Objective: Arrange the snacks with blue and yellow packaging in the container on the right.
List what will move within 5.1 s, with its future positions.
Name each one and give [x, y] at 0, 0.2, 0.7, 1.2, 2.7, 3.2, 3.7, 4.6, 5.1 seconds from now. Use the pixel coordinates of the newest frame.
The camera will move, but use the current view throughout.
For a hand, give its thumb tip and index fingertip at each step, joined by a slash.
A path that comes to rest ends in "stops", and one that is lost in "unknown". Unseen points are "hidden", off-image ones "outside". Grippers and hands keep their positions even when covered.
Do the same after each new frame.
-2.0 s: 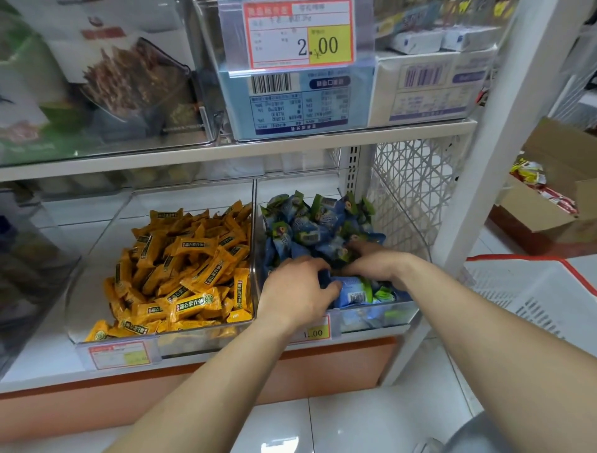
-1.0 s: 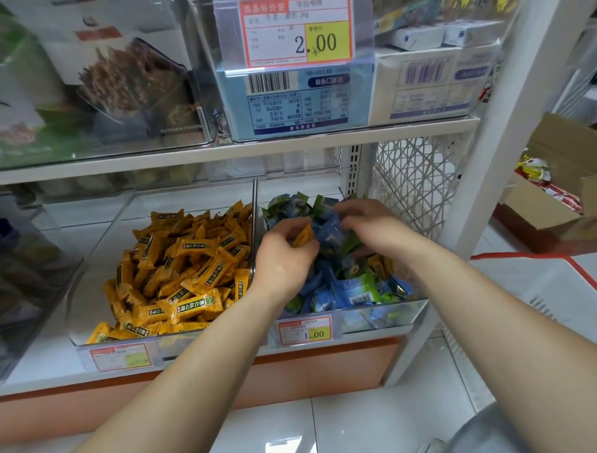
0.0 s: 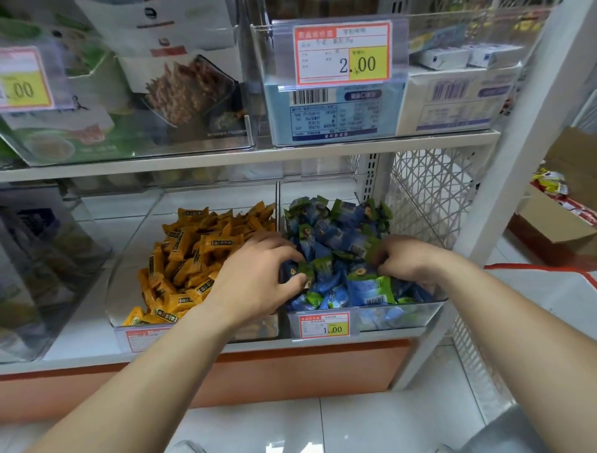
bunch of yellow snack packets: hidden hidden hidden hidden [317, 215] [275, 218] [249, 217] hidden hidden
left hand: [306, 273]/[302, 256] [306, 263]/[303, 251] [307, 263]/[305, 254] [305, 263]/[303, 255] [311, 221]/[303, 202] [253, 208]/[253, 196] [258, 217]/[239, 207] [296, 268]/[281, 234] [293, 262]/[277, 230]
right hand: [381, 270]/[380, 272] [374, 242]/[371, 245] [364, 278]/[365, 275] [360, 279]/[358, 277] [333, 203]/[311, 210] [290, 210]/[286, 204] [263, 224]/[256, 220] [343, 307]/[342, 270] [335, 242]/[347, 210]

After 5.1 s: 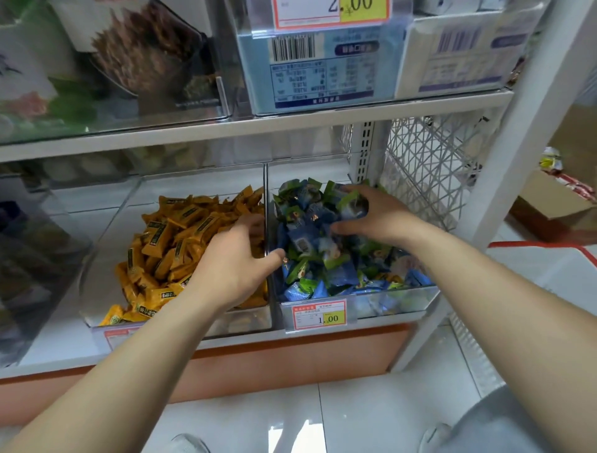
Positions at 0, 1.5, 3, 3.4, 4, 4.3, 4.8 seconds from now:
small bunch of yellow snack packets: hidden [398, 298] [377, 241] [241, 200] [220, 212] hidden hidden
left hand: [283, 249]/[265, 216] [339, 234]/[330, 223] [392, 255]/[385, 253] [252, 202]/[237, 189] [218, 210]/[203, 200] [202, 216]/[181, 196] [278, 243]/[269, 206]
right hand: [328, 226]/[340, 192] [437, 272]/[460, 266] [392, 228]/[382, 210] [256, 216]/[251, 191] [229, 222]/[217, 198] [299, 210]/[296, 196] [331, 278]/[325, 269]

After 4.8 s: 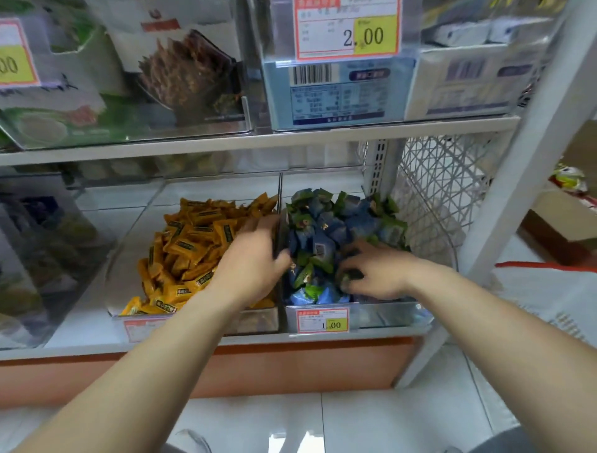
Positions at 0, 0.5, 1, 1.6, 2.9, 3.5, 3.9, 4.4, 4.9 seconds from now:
yellow snack packet: hidden hidden [337, 255] hidden hidden [312, 256] hidden hidden hidden
left hand: [289, 249]/[282, 213] [286, 250]/[285, 215] [288, 249]/[283, 214] [290, 250]/[281, 212] [282, 266]/[277, 258] [281, 246]/[275, 228] [246, 227]/[239, 204] [290, 256]/[278, 222] [293, 256]/[277, 219]
right hand: [338, 286]/[333, 277] [291, 299]/[290, 294] [346, 253]/[345, 251] [336, 278]/[339, 259] [314, 299]/[318, 301] [312, 256]/[308, 248] [323, 209]/[316, 205] [295, 262]/[291, 234] [305, 236]/[335, 244]

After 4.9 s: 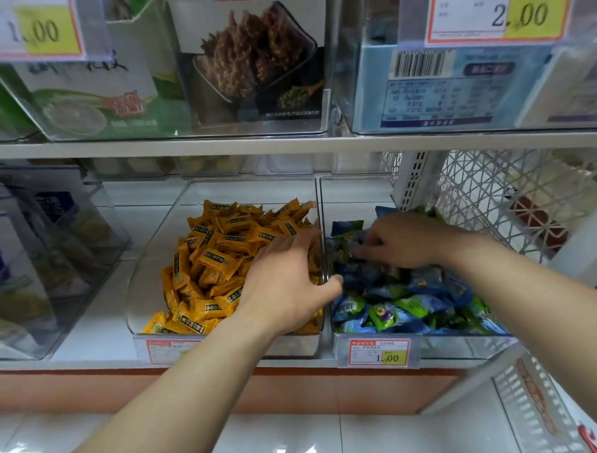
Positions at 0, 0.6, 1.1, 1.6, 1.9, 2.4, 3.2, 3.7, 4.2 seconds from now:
yellow snack packet: hidden hidden hidden [371, 211] [292, 212] hidden hidden hidden hidden
left hand: [342, 275]/[321, 232] [337, 274]/[321, 231] [337, 275]/[321, 231] [343, 251]/[320, 209] [291, 223]/[281, 197] [338, 275]/[324, 246] stops
right hand: [349, 252]/[382, 261] [332, 267]/[338, 239] [381, 227]/[389, 220] [380, 196]/[385, 191] [352, 213]/[345, 207] [341, 274]/[340, 244] [343, 304]/[336, 283] [333, 325]/[321, 295] [337, 308]/[327, 296]

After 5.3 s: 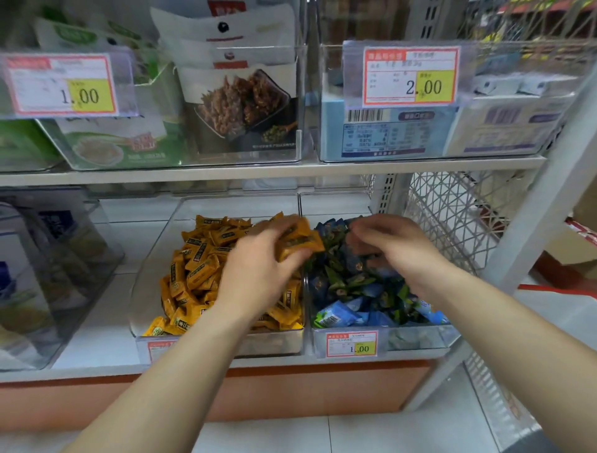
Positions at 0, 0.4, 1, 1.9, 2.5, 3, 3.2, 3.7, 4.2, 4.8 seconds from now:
yellow snack packet: hidden hidden hidden hidden hidden hidden hidden hidden [353, 249] [302, 238]
left hand: [310, 247]/[295, 215] [318, 263]/[298, 245] [321, 271]/[308, 255] [319, 271]/[308, 254] [321, 273]/[309, 256] [318, 272]/[308, 255] [317, 271]/[308, 254] [318, 273]/[307, 255] [329, 264]/[312, 248] [288, 245]/[280, 229]
right hand: [353, 230]/[349, 229] [315, 306]/[304, 264] [363, 246]/[365, 232] [320, 314]/[308, 267] [349, 228]/[354, 219] [327, 272]/[337, 271] [323, 286]/[331, 268] [330, 291]/[345, 286] [351, 241]/[340, 247] [338, 292]/[352, 268]

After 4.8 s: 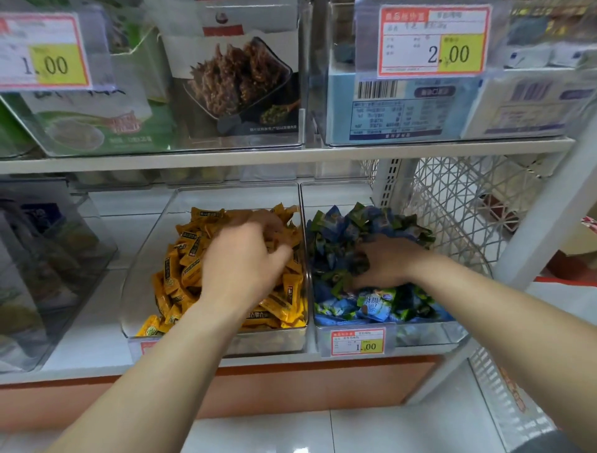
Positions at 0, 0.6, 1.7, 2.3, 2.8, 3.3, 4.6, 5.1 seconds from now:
yellow snack packet: [304, 231] [241, 219] stops
yellow snack packet: hidden hidden [349, 263] [330, 250] [312, 237] hidden hidden hidden
left hand: [289, 238]/[280, 222] [327, 276]/[304, 257] [328, 275]/[303, 255] [325, 268]/[308, 236] [317, 236]/[315, 218] [324, 276]/[302, 245] stops
right hand: [341, 287]/[355, 262] [331, 286]/[335, 253] [361, 254]/[347, 221] [330, 282]/[332, 281] [327, 230]/[322, 217] [326, 326]/[306, 272] [359, 313]/[341, 294] [342, 294]/[337, 274]

